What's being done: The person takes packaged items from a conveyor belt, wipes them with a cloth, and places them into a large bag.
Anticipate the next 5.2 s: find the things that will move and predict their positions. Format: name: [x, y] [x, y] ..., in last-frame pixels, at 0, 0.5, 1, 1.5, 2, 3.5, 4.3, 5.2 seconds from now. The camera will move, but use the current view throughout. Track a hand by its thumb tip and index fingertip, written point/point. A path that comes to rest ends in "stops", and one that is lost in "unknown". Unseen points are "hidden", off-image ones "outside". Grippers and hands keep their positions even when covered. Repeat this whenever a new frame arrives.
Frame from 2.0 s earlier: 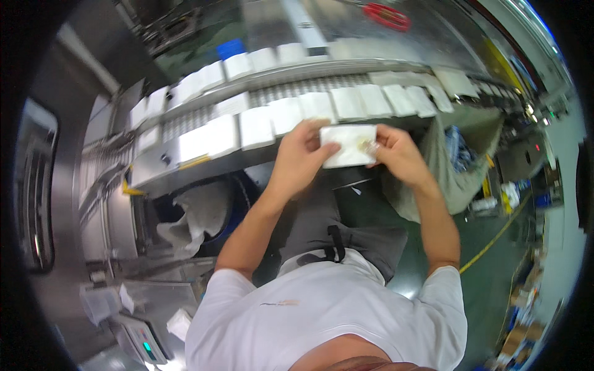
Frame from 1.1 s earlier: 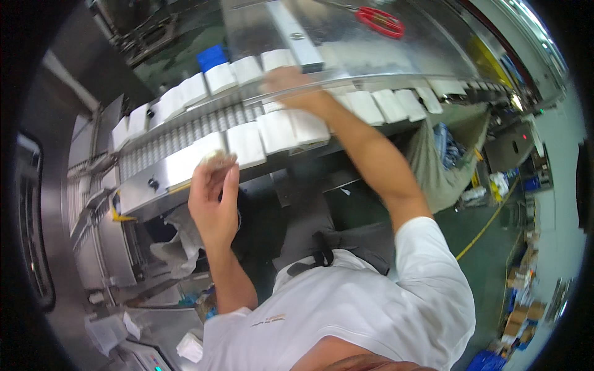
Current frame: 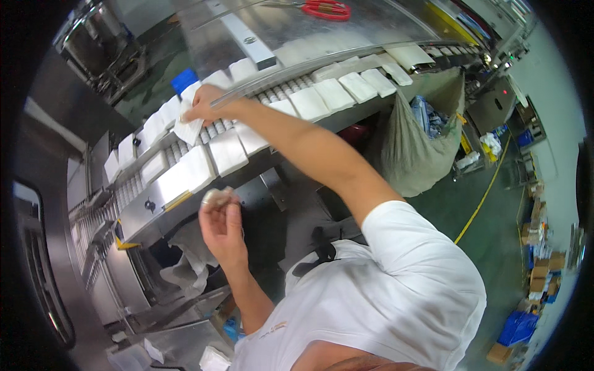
white folded wipe stack: [188, 129] [232, 194] [250, 200] [261, 203] [260, 193] hidden hidden hidden
white folded wipe stack: hidden [223, 120] [281, 92] [278, 85] hidden hidden hidden hidden
loose pile of white wipes: [214, 360] [214, 360] [214, 360] [214, 360] [214, 360] [214, 360] [215, 305] [329, 213]
left hand: [232, 207]/[217, 193] [223, 197]/[209, 187] [242, 203]/[226, 191] [259, 205]/[242, 192] [254, 195]/[238, 183] [238, 306]/[215, 307] [200, 307]/[195, 304] [314, 200]/[307, 186]
right hand: [186, 124]/[199, 120] [248, 152]/[248, 147] [290, 89]/[301, 86] [282, 65]/[281, 66] [276, 118]/[271, 113] [297, 180]/[288, 180] [223, 308]/[212, 297] [353, 202]/[338, 193]

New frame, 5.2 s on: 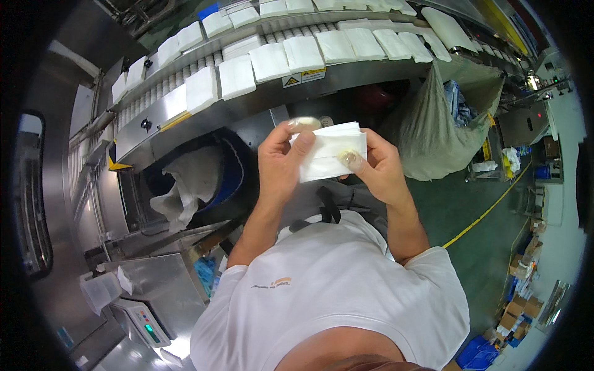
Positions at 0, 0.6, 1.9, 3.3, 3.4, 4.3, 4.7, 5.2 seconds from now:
loose pile of white wipes: [329, 152] [345, 156] hidden hidden hidden hidden hidden hidden
white folded wipe stack: hidden hidden hidden hidden hidden [153, 91] [153, 91] [223, 44]
left hand: [315, 137]/[311, 123] [320, 160]/[313, 127] [187, 192]/[188, 198] [232, 217]/[226, 202] [227, 216]/[223, 201] [262, 220]/[264, 211] [262, 226]/[263, 217] [261, 227]/[263, 217]
right hand: [359, 150]/[344, 138] [357, 150]/[354, 128] [334, 181]/[330, 166] [344, 2]/outside outside [332, 15]/[335, 19] [218, 59]/[237, 55] [219, 35]/[226, 36]

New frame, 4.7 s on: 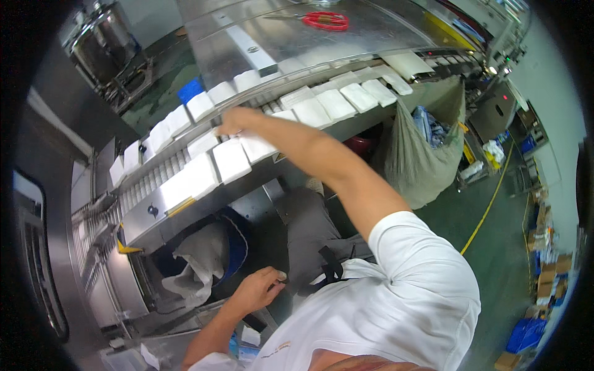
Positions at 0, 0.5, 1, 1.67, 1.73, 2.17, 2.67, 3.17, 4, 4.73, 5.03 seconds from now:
white folded wipe stack: [202, 144] [218, 124] [244, 101] hidden hidden hidden hidden hidden hidden hidden hidden
white folded wipe stack: hidden hidden hidden hidden hidden hidden hidden hidden hidden [355, 58] [329, 149]
left hand: [283, 289]/[282, 281] [282, 290]/[282, 281] [290, 284]/[291, 272] [291, 288]/[291, 275] [290, 290]/[290, 276] [282, 298]/[280, 280] [280, 298]/[277, 279] [280, 298]/[276, 279] [274, 293]/[269, 276] [280, 283]/[277, 264] [286, 263]/[275, 232]
right hand: [214, 137]/[229, 131] [213, 114]/[218, 114] [256, 92]/[253, 95] [197, 125]/[206, 120] [201, 123]/[206, 115] [235, 135]/[231, 131] [250, 117]/[245, 113] [267, 101]/[262, 98] [344, 63]/[341, 58] [368, 68]/[362, 59] [351, 143]/[332, 130]

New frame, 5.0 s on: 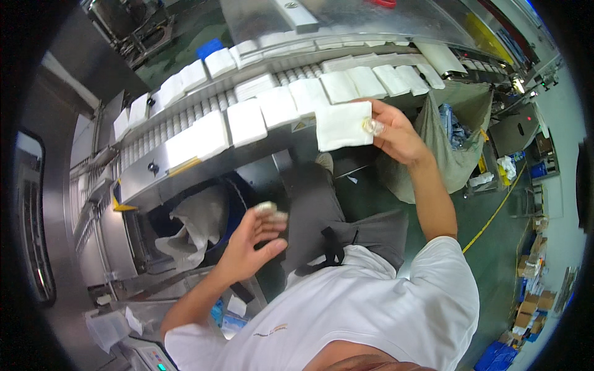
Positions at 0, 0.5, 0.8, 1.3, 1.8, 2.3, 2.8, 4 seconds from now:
white folded wipe stack: [344, 126] [289, 209] [288, 208] [280, 214] [277, 227] [270, 233] [267, 238] [273, 238]
left hand: [284, 245]/[276, 210] [291, 239]/[276, 207] [289, 237]/[276, 207] [271, 219]/[267, 207] [274, 233]/[269, 221] [269, 239]/[264, 227] [266, 243]/[262, 230] [271, 243]/[268, 228]
right hand: [370, 123]/[350, 106] [312, 200]/[293, 180] [310, 204]/[292, 186] [294, 220]/[288, 204] [293, 233]/[285, 215] [291, 246]/[279, 231] [294, 247]/[278, 234] [296, 254]/[275, 230]

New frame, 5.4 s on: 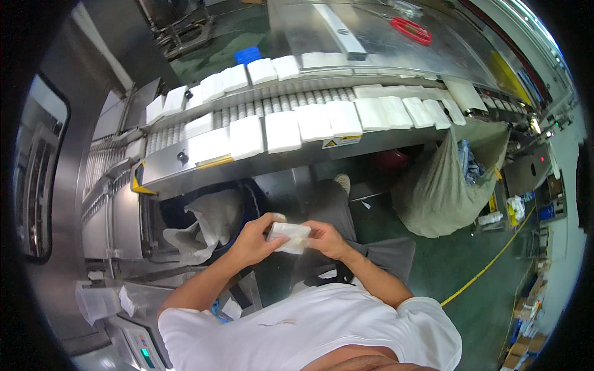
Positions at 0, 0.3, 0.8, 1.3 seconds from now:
white folded wipe stack: [289, 237] [295, 231] [189, 83] [192, 87]
left hand: [289, 240]/[285, 221] [291, 238]/[287, 215] [182, 73]/[182, 75] [189, 79]/[181, 68]
right hand: [304, 242]/[298, 229] [309, 240]/[303, 227] [318, 251]/[309, 241] [384, 227]/[378, 218]

